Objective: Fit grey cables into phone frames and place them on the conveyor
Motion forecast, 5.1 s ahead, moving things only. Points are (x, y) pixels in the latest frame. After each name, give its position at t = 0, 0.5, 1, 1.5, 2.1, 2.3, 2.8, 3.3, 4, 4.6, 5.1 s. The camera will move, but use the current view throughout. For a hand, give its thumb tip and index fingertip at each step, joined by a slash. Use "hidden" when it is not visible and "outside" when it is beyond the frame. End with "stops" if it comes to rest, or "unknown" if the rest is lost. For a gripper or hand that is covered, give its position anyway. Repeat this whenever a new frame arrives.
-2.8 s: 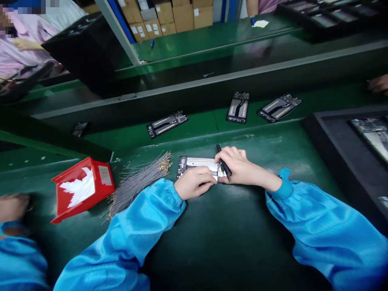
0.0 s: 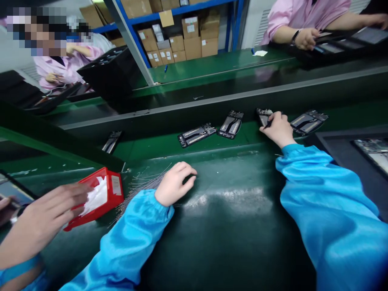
black tweezers: (269, 124) (237, 177) (222, 182) (223, 177) (223, 175) (224, 175) (220, 186) (260, 174) (256, 187) (254, 191) (250, 202)
black phone frame: (266, 118) (237, 165) (235, 179) (234, 179) (233, 179) (233, 179) (234, 180) (222, 182) (210, 182) stops
left hand: (193, 178)/(197, 177) (171, 193)/(174, 195) (204, 186)/(204, 187) (204, 184)/(204, 188) (205, 185)/(205, 189) (205, 186)/(204, 190) (203, 186)/(203, 189) (213, 198)/(211, 200) (220, 196)/(220, 198) (224, 197)/(223, 199) (225, 197)/(223, 199)
right hand: (260, 129)/(269, 120) (233, 185)/(234, 177) (212, 194)/(214, 180) (215, 180)/(211, 181) (215, 180)/(213, 180) (215, 180)/(213, 180) (214, 186)/(211, 187) (251, 178)/(250, 179) (243, 192)/(239, 190) (240, 195)/(237, 194) (239, 202)/(234, 202)

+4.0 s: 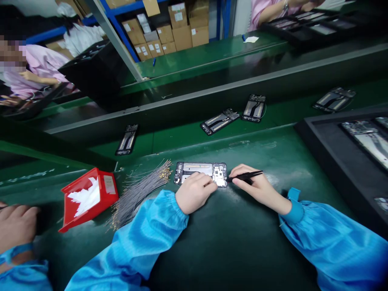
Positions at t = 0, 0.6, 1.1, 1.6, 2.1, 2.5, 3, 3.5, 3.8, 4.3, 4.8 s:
black tweezers: (246, 175) (244, 179) (241, 190) (231, 172) (227, 175) (225, 174) (223, 171) (223, 170) (221, 169) (217, 168) (215, 170)
left hand: (213, 187)/(214, 188) (217, 187)/(217, 190) (218, 188)/(217, 190) (216, 183)/(217, 185) (216, 187)/(222, 187) (215, 190)/(221, 189) (208, 187)/(216, 186) (207, 187)/(216, 187) (208, 187)/(215, 188) (208, 187)/(213, 189) (206, 183)/(211, 186)
right hand: (234, 181)/(231, 179) (231, 184)/(228, 183) (230, 191)/(226, 191) (226, 178)/(220, 171) (226, 182)/(217, 175) (226, 182)/(217, 174) (224, 181)/(216, 172) (223, 182)/(216, 172) (222, 181)/(215, 171) (214, 182)/(212, 170) (213, 183)/(211, 172)

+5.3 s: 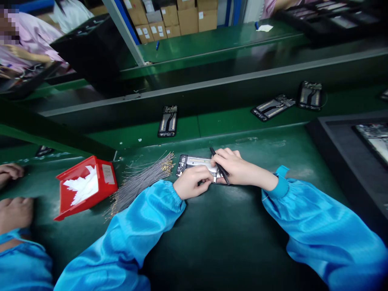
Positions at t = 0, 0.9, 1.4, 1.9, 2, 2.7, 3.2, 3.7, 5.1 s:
black tweezers: (220, 167) (219, 166) (215, 166) (221, 164) (219, 169) hidden hidden (225, 178) (222, 164)
black phone frame: (203, 169) (203, 169) (203, 169) (205, 170) (204, 168) (232, 105) stops
black phone frame: (273, 107) (273, 107) (273, 107) (273, 107) (273, 107) (301, 100) (285, 112) (238, 157) (237, 166)
left hand: (209, 181)/(213, 185) (209, 179)/(213, 182) (209, 179)/(212, 183) (208, 180)/(213, 182) (207, 179)/(212, 180) (194, 172)/(198, 169) (174, 191)/(177, 188) (194, 175)/(195, 177) (204, 173)/(203, 177)
right hand: (216, 179)/(215, 168) (215, 178)/(215, 168) (216, 175)/(211, 166) (214, 180)/(214, 167) (217, 183)/(214, 168) (282, 112)/(281, 107) (273, 122)/(273, 117) (220, 178)/(216, 175) (213, 169)/(212, 169)

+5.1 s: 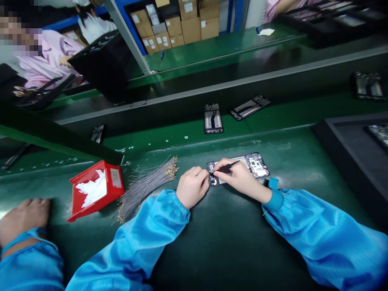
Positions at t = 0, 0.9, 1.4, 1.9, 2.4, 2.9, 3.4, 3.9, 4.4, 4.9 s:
black tweezers: (225, 168) (226, 169) (226, 169) (223, 180) (272, 158) (257, 174) (262, 176) (261, 187) (256, 184) (245, 174)
black phone frame: (238, 170) (236, 169) (235, 169) (237, 170) (237, 171) (216, 173) (216, 172) (216, 173) (218, 176) (222, 175)
thin grey cable: (210, 174) (210, 175) (210, 174) (211, 179) (233, 210) (237, 181) (239, 182) (238, 185) (237, 185) hidden
left hand: (208, 177)/(207, 181) (208, 177)/(207, 181) (208, 177)/(207, 181) (208, 179)/(207, 182) (216, 190)/(215, 190) (229, 186)/(225, 188) (231, 185)/(228, 188) (231, 186)/(227, 189) (231, 185)/(229, 187) (229, 180)/(231, 181)
right hand: (216, 173)/(215, 173) (216, 174)/(215, 174) (216, 173)/(215, 173) (214, 180)/(211, 183) (263, 158)/(262, 161) (246, 179)/(243, 176) (246, 181)/(246, 182) (246, 187)/(245, 190) (244, 185)/(243, 187) (238, 181)/(232, 171)

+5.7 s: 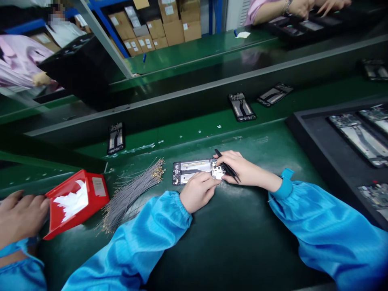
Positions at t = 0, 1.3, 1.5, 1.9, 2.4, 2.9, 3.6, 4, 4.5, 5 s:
black tweezers: (227, 167) (222, 164) (222, 164) (220, 163) (220, 164) (217, 163) (215, 164) (213, 165) (211, 164) (222, 129)
black phone frame: (199, 171) (199, 169) (198, 169) (198, 169) (198, 170) (195, 171) (192, 171) (192, 172) (192, 171) (203, 133)
left hand: (215, 185)/(221, 183) (208, 181)/(217, 183) (207, 182)/(216, 183) (208, 183)/(214, 184) (209, 184)/(214, 183) (208, 182)/(212, 183) (207, 180)/(211, 182) (207, 178)/(210, 183) (208, 181)/(210, 184) (204, 178)/(209, 178)
right hand: (224, 176)/(217, 166) (222, 176)/(216, 166) (222, 176)/(215, 166) (222, 176)/(214, 165) (222, 176)/(214, 165) (213, 178)/(212, 164) (211, 179)/(210, 167) (212, 176)/(209, 167) (213, 175)/(208, 167) (220, 137)/(218, 129)

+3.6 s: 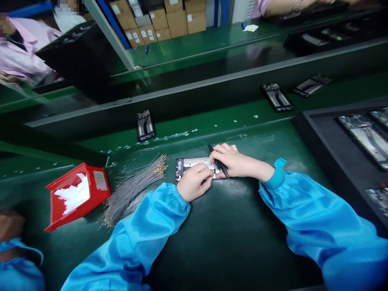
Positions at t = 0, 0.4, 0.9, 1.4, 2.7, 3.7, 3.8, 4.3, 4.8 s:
black tweezers: (218, 162) (217, 163) (215, 162) (226, 126) (224, 156) (206, 166) (210, 161) stops
black phone frame: (201, 168) (201, 169) (202, 168) (210, 129) (234, 108) stops
black phone frame: (278, 97) (278, 97) (278, 97) (278, 97) (200, 149) (220, 163) (218, 163) stops
left hand: (210, 177)/(214, 179) (211, 176)/(213, 180) (211, 179)/(214, 181) (208, 176)/(213, 175) (176, 184)/(179, 183) (188, 171)/(190, 173) (189, 172)/(190, 174) (192, 173)/(193, 177) (193, 172)/(192, 176)
right hand: (214, 177)/(213, 165) (215, 174)/(213, 164) (216, 173)/(212, 164) (225, 134)/(223, 126) (217, 168)/(217, 155) (197, 170)/(196, 170) (199, 165)/(196, 167) (202, 167)/(201, 166) (202, 167)/(199, 166)

